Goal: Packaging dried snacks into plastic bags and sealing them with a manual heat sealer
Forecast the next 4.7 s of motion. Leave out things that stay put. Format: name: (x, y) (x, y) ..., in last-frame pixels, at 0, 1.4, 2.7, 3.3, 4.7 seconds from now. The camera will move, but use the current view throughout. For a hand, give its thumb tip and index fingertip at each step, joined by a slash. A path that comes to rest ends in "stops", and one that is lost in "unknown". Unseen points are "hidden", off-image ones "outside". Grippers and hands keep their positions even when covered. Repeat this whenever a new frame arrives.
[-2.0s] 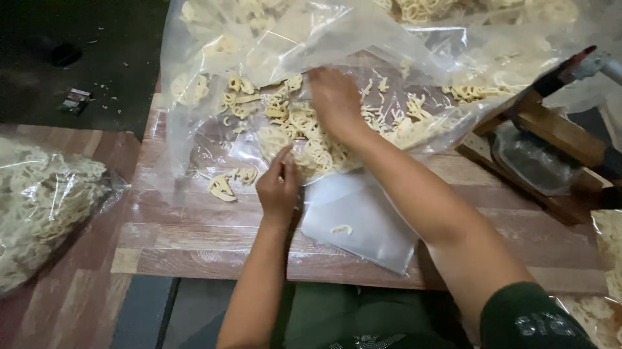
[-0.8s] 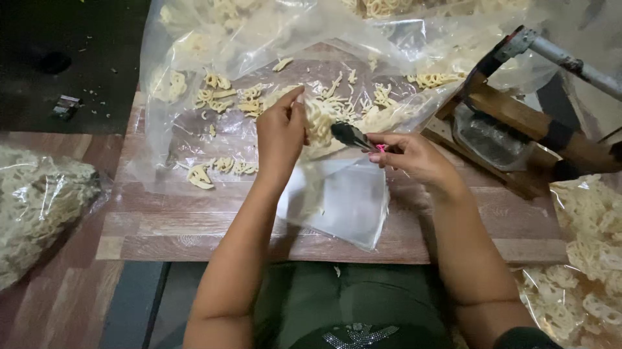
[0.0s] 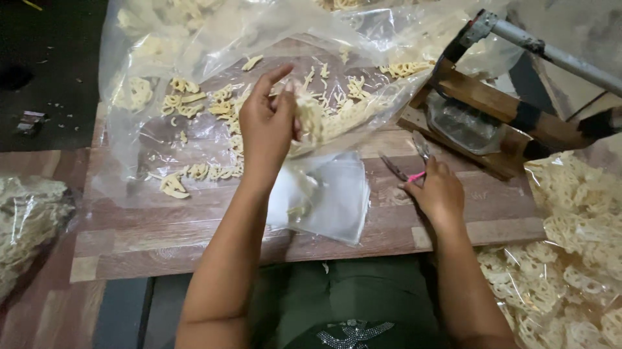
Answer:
metal tongs with pink band: (411, 169) (431, 183) stops
small clear plastic bag: (306, 124) (401, 189) (461, 167) (469, 148) (498, 166)
round lattice cracker: (308, 114) (415, 164) (468, 161) (474, 144) (506, 157)
left hand: (292, 86)/(295, 66) (417, 180)/(412, 160) (460, 139)/(463, 132) (462, 119)/(469, 115) (494, 129)/(495, 129)
right hand: (403, 183)/(432, 154) (471, 163)/(472, 141) (527, 143)/(519, 143) (520, 142)/(523, 139) (594, 166)/(596, 168)

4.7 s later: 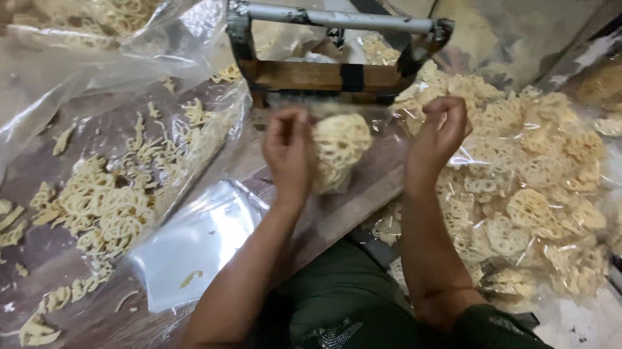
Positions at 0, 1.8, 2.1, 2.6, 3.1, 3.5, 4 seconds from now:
metal tongs with pink band: (294, 192) (294, 192) (294, 192) (294, 192) (294, 192) (267, 188) (196, 189)
small clear plastic bag: hidden hidden (227, 234) (206, 220) (202, 236) (146, 267) (72, 276)
left hand: (313, 117)/(315, 117) (232, 197)/(230, 180) (208, 222)/(200, 197) (155, 202)/(169, 210) (186, 208)/(183, 218) (121, 256)/(117, 239) (35, 262)/(22, 254)
right hand: (418, 107)/(419, 109) (358, 139)/(353, 136) (229, 200)/(236, 193) (239, 156)/(237, 165) (211, 221)/(230, 213) (265, 210)/(264, 156) (223, 207)/(211, 168)

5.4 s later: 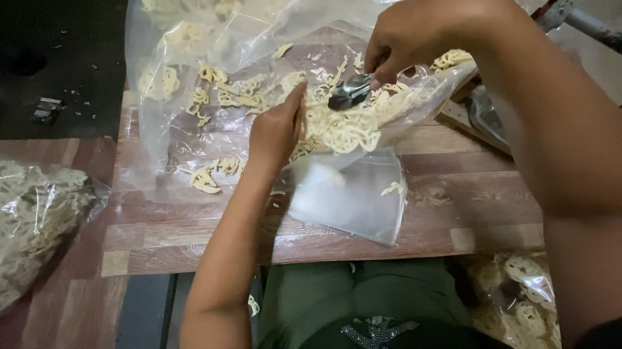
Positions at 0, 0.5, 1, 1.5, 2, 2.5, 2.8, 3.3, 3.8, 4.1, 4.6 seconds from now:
metal tongs with pink band: (354, 91) (375, 90) (348, 115) (353, 118) (364, 112) (375, 122) (377, 124) (366, 113) (342, 90) hidden hidden
small clear plastic bag: (321, 136) (308, 115) (330, 122) (311, 105) (319, 102) (313, 110) (323, 111) (318, 115) (249, 116) (257, 131) (280, 140)
clump of lattice cracker pieces: (345, 126) (318, 106) (334, 112) (300, 96) (320, 99) (306, 105) (320, 109) (319, 114) (256, 118) (264, 137) (284, 148)
left hand: (297, 108)/(302, 84) (273, 91)/(278, 79) (310, 105)/(310, 94) (328, 103)/(325, 80) (305, 88)/(306, 66) (337, 110)/(340, 85) (356, 130)/(369, 104) (331, 144)/(333, 87) (209, 123)/(215, 119) (210, 126)/(242, 114) (272, 142)/(261, 115)
right hand: (374, 87)/(385, 87) (394, 94)/(392, 103) (358, 127)/(368, 135) (371, 123)/(373, 130) (380, 124)/(377, 118) (381, 138)/(381, 129) (384, 138)/(384, 129) (380, 124)/(372, 118) (346, 110)/(355, 96) (301, 72)/(313, 50) (312, 63)/(321, 63)

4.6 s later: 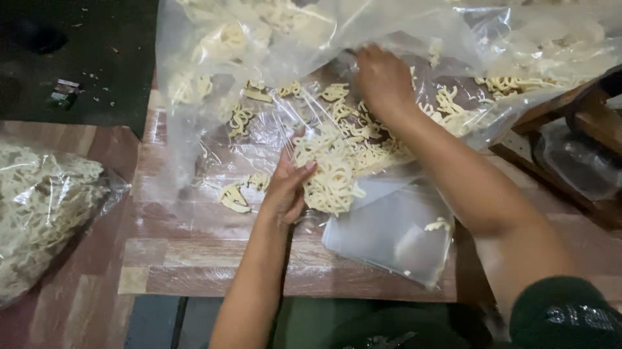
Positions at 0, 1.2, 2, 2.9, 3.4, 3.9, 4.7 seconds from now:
metal tongs with pink band: hidden (365, 103) (416, 112) (497, 175) (574, 219) stops
small clear plastic bag: (323, 163) (327, 206) (337, 216) (395, 216) (443, 215) (533, 240) (615, 242)
clump of lattice cracker pieces: (328, 174) (328, 214) (336, 225) (387, 246) (434, 245) (522, 263) hidden
round lattice cracker: hidden (339, 107) (369, 113) (401, 199) (448, 199) (538, 236) (616, 242)
left hand: (316, 166)/(301, 131) (329, 213)/(309, 163) (338, 231)/(321, 171) (396, 243)/(382, 191) (436, 242)/(419, 181) (541, 206)/(556, 194) (610, 225)/(617, 193)
right hand: (359, 74)/(369, 75) (364, 125)/(381, 125) (444, 129)/(430, 113) (509, 205)/(499, 175) (500, 224)/(520, 173) (579, 209)/(571, 203) outside

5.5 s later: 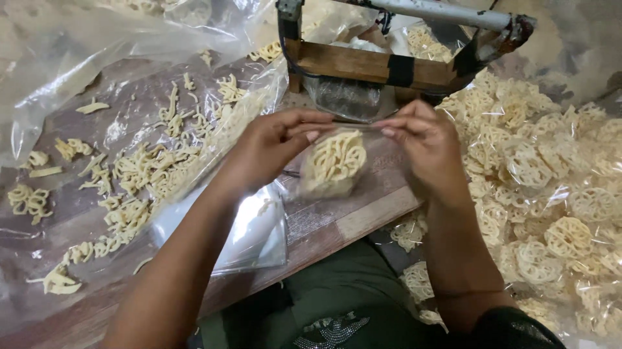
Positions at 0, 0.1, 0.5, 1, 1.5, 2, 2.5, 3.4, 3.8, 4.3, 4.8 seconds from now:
metal tongs with pink band: (294, 174) (294, 174) (294, 174) (294, 174) (294, 174) (294, 174) (294, 174) (294, 174) (294, 174) (294, 174) (212, 191)
small clear plastic bag: (335, 160) (342, 141) (366, 82) (368, 85) (371, 150) (407, 172) hidden hidden hidden hidden hidden
small clear plastic bag: hidden hidden hidden hidden hidden hidden hidden (243, 214) (233, 195) (218, 221) (189, 226)
clump of lattice cracker pieces: hidden hidden (359, 120) (359, 124) (378, 165) (395, 205) hidden hidden hidden hidden hidden
round lattice cracker: (339, 155) (344, 136) (370, 60) (370, 67) (371, 146) (409, 160) hidden hidden hidden hidden hidden
left hand: (311, 140)/(327, 122) (317, 121)/(327, 116) (337, 14)/(341, 19) (336, 27)/(341, 27) (330, 127)/(332, 134) (382, 168)/(360, 130) (385, 214)/(384, 181) (234, 191)/(226, 179) (184, 182)/(193, 186) (214, 194)/(206, 197) (171, 201)/(175, 194)
right hand: (384, 132)/(380, 122) (394, 121)/(396, 118) (439, 33)/(435, 37) (442, 39)/(444, 39) (430, 131)/(414, 133) (390, 197)/(431, 158) (538, 183)/(585, 176) (254, 179)/(252, 171) (274, 135)/(274, 137) (216, 220)/(232, 199) (251, 199)/(269, 148)

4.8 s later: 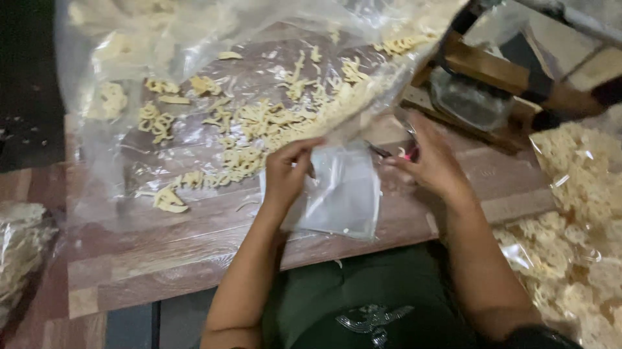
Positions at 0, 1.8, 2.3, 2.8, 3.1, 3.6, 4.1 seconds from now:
metal tongs with pink band: (401, 145) hidden hidden (252, 15) (289, 89) (251, 75) (328, 100)
small clear plastic bag: (323, 179) (252, 161) (247, 130) (239, 129) (243, 127) (242, 131) (258, 146)
round lattice cracker: hidden hidden hidden (222, 60) (222, 60) (214, 72) (270, 102)
left hand: (312, 153)/(322, 148) (234, 152)/(236, 144) (231, 149)/(232, 142) (216, 150)/(217, 140) (221, 148)/(223, 139) (214, 147)/(214, 136) (234, 126)/(225, 106)

